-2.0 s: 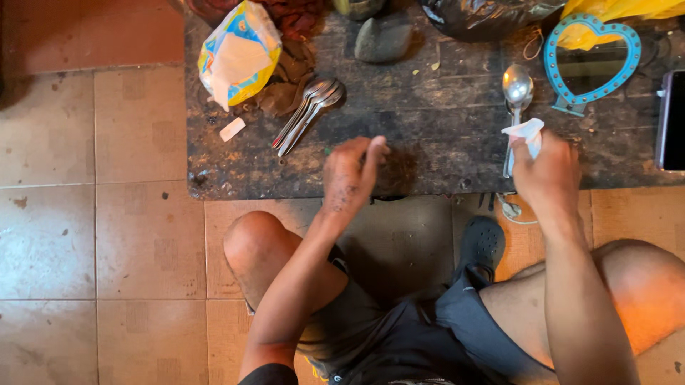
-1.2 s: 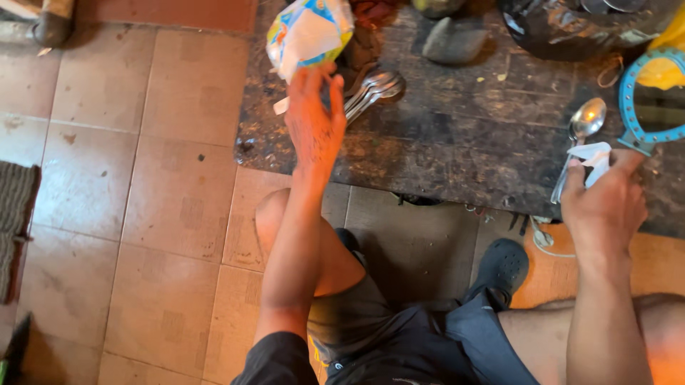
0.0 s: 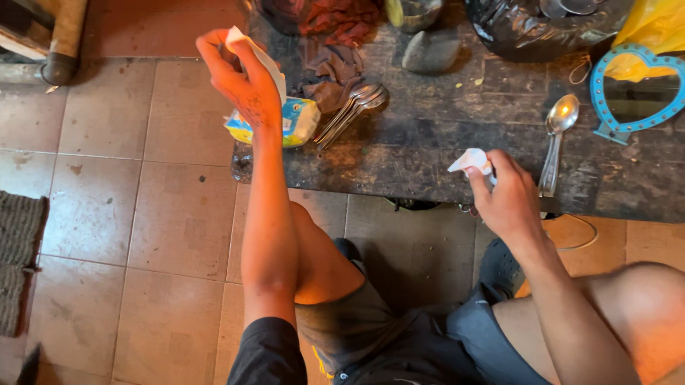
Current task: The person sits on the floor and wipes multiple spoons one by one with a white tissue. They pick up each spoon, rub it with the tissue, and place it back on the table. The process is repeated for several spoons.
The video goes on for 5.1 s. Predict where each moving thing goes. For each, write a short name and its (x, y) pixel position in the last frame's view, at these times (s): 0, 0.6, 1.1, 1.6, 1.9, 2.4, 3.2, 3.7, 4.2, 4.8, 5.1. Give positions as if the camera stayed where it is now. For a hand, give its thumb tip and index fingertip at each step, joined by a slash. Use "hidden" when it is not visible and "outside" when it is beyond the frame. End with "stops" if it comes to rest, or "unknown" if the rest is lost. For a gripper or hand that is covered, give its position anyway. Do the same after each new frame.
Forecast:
small crumpled white tissue: (472, 163) (467, 163) (462, 159) (443, 157) (445, 164) (459, 142) hidden hidden hidden hidden hidden
white tissue sheet: (262, 64) (310, 68) (381, 140) (403, 149) (405, 154) (404, 145) (422, 175) (414, 178) (457, 158) (455, 170) (457, 171)
left hand: (231, 39)/(235, 38) (304, 51)/(297, 53) (389, 105)/(378, 103) (403, 110)/(393, 110) (407, 116)/(400, 114) (399, 111)/(387, 114) (430, 139)/(421, 136) (418, 130)/(405, 116) (435, 184)/(444, 144) (433, 181)/(438, 139) (439, 179)/(435, 152)
right hand: (470, 170)/(484, 166) (463, 168)/(472, 166) (456, 161)/(471, 140) (444, 151)/(448, 144) (440, 157)/(446, 143) (470, 144)/(470, 127) (454, 152)/(431, 154) (435, 173)/(430, 170) (459, 161)/(460, 142) (441, 188)/(451, 143) (458, 171)/(468, 148)

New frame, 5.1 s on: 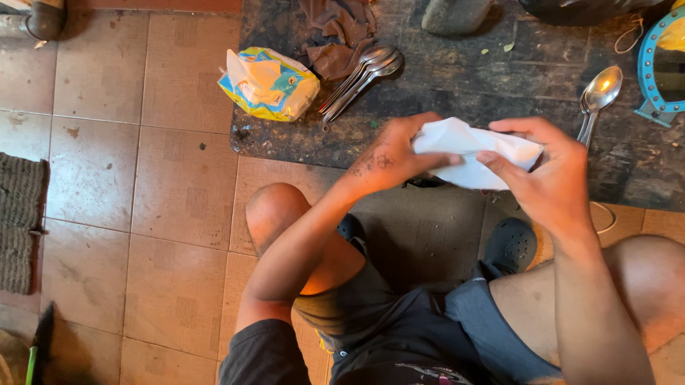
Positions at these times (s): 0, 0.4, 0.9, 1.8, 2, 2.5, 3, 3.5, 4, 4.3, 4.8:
white tissue sheet: (475, 153) (474, 131) (483, 147) (492, 131) (495, 129) (496, 147) (499, 122) (488, 140) (472, 144) (472, 145) (545, 115)
metal spoon: hidden hidden hidden hidden hidden hidden hidden hidden hidden (350, 54) (490, 112)
left hand: (457, 163)/(454, 132) (450, 134)/(449, 109) (459, 156)/(467, 124) (465, 144)/(465, 139) (471, 142)/(465, 142) (477, 160)/(482, 143) (473, 144)/(468, 134) (342, 86)/(335, 81) (336, 87)/(331, 82) (333, 82)/(326, 70) (452, 148)/(450, 141)
right hand: (479, 154)/(492, 128) (492, 148)/(508, 122) (499, 152)/(516, 151) (517, 157)/(531, 102) (493, 151)/(495, 116) (541, 119)/(525, 123) (498, 138)/(493, 119) (493, 138)/(498, 121) (476, 144)/(477, 131) (478, 144)/(479, 132) (534, 122)/(525, 107)

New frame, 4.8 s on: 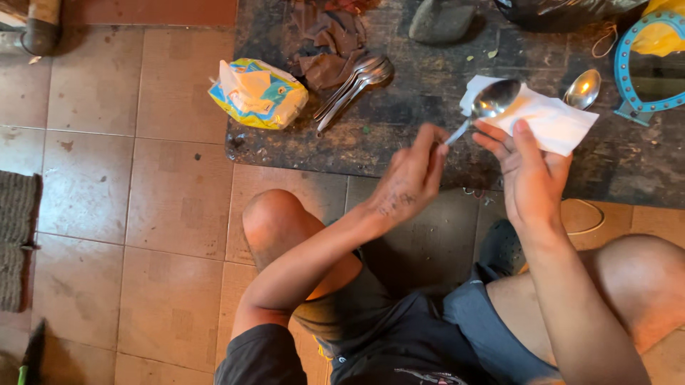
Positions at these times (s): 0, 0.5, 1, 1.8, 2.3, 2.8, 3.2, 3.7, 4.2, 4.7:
white tissue sheet: (532, 114) (499, 123) (498, 121) (489, 140) (451, 189) (488, 134) (485, 142) (497, 136) (540, 119) (498, 120)
metal spoon: (478, 113) (470, 148) (476, 152) (469, 164) (422, 182) (472, 166) (464, 170) (472, 162) (462, 122) (472, 126)
left hand: (443, 149)/(442, 143) (455, 164)/(454, 155) (451, 169)/(455, 167) (445, 175)/(446, 165) (409, 177)/(409, 175) (461, 185)/(471, 183) (454, 183)/(463, 185) (454, 178)/(462, 179) (432, 155)/(444, 159) (445, 159)/(454, 159)
right hand: (521, 122)/(513, 107) (503, 127)/(527, 115) (503, 129)/(501, 128) (495, 141)/(501, 150) (465, 189)/(463, 191) (494, 132)/(490, 133) (480, 149)/(463, 166) (509, 141)/(514, 136) (550, 124)/(557, 123) (540, 139)/(495, 115)

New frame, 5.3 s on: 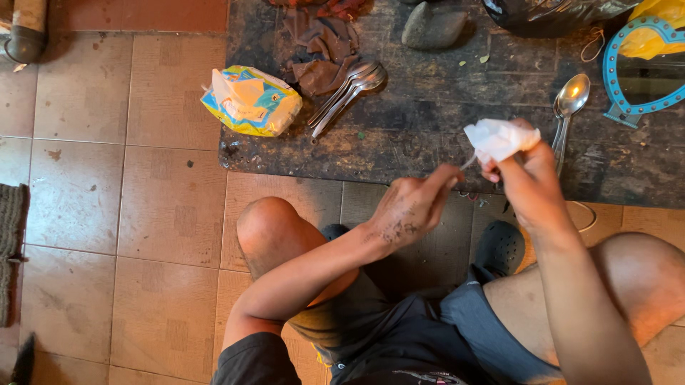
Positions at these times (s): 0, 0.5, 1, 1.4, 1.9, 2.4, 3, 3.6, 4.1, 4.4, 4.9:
white tissue sheet: (500, 140) (502, 152) (498, 153) (483, 142) (490, 140) (476, 156) (434, 209) (475, 159) (528, 137) (477, 166) (470, 162)
metal spoon: (471, 161) (475, 147) (474, 143) (455, 156) (469, 168) (444, 168) (412, 208) (443, 174) (428, 99) (469, 137) (492, 139)
left hand: (449, 183)/(458, 176) (448, 174)/(461, 174) (447, 169)/(462, 171) (442, 168)/(455, 168) (452, 184)/(461, 184) (431, 176)/(436, 169) (402, 212)/(407, 213) (421, 183)/(428, 178) (399, 136)/(415, 134) (431, 172)/(442, 165) (451, 193)/(457, 179)
right hand: (489, 149)/(488, 134) (564, 133)/(476, 135) (530, 141)/(480, 108) (473, 162)/(479, 118) (484, 147)/(487, 141) (481, 159)/(492, 146) (432, 218)/(449, 201) (482, 162)/(485, 159) (535, 146)/(516, 139) (498, 196)/(474, 143) (473, 162)/(453, 160)

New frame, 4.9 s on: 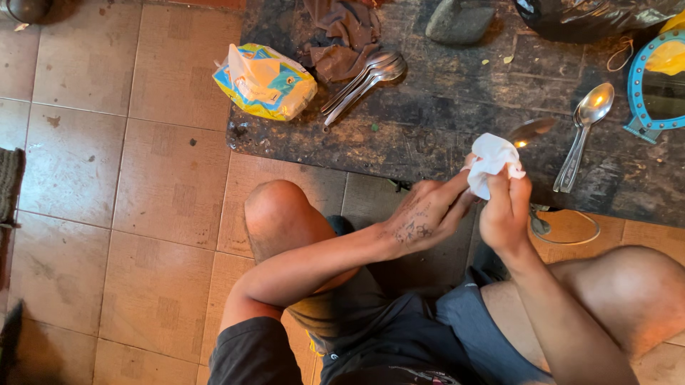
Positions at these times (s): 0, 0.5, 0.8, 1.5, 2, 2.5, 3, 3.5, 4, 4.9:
white tissue sheet: (492, 163) (449, 184) (441, 186) (493, 175) (585, 142) (600, 134) (579, 127) (579, 130) (537, 139) (526, 159)
metal spoon: (518, 141) (450, 159) (428, 141) (480, 163) (584, 110) (594, 118) (593, 115) (596, 134) stops
metal spoon: hidden hidden hidden hidden hidden hidden hidden hidden (360, 69) (487, 150)
left hand: (469, 193)/(477, 179) (444, 142)/(449, 140) (410, 105)/(413, 111) (455, 138)/(456, 137) (436, 108)/(441, 84) (372, 96)/(368, 74) (371, 103)/(362, 82) (341, 103)/(340, 90) (335, 99)/(334, 86) (458, 165)/(466, 150)
right hand: (496, 163)/(474, 159) (451, 183)/(448, 183) (448, 186)/(444, 190) (473, 189)/(474, 178) (561, 150)/(561, 137) (587, 148)/(599, 137) (555, 140)/(603, 135) (562, 151)/(599, 141) (559, 144)/(545, 140) (527, 190)/(532, 148)

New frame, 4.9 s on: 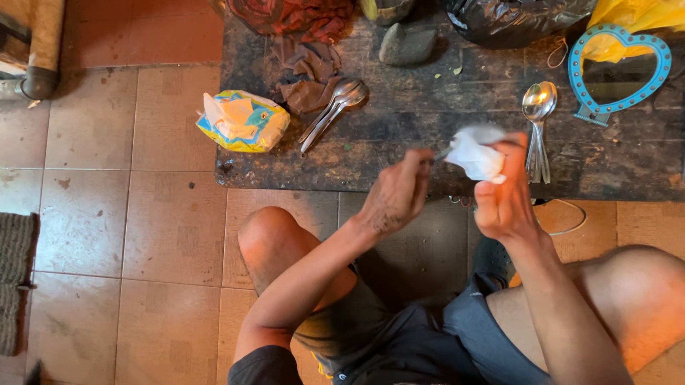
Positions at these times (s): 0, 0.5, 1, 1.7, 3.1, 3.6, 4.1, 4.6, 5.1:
white tissue sheet: (477, 155) (514, 156) (482, 140) (434, 162) (439, 153) (452, 163) (444, 173) (442, 182) (452, 173)
metal spoon: (445, 152) (468, 170) (451, 167) (430, 176) (429, 168) (439, 182) (436, 195) (424, 186) hidden
left hand: (423, 170)/(427, 155) (444, 191)/(445, 178) (437, 185)/(437, 174) (434, 169)/(439, 174) (422, 162)/(441, 165) (439, 182)/(440, 176) (442, 208)/(449, 191) (422, 208)/(421, 193) (440, 218)/(444, 192)
right hand: (481, 182)/(484, 144) (507, 178)/(523, 130) (491, 158)/(490, 115) (439, 168)/(440, 160) (496, 151)/(434, 158) (453, 162)/(444, 159) (442, 177)/(448, 171) (446, 178)/(452, 179) (449, 177)/(461, 168)

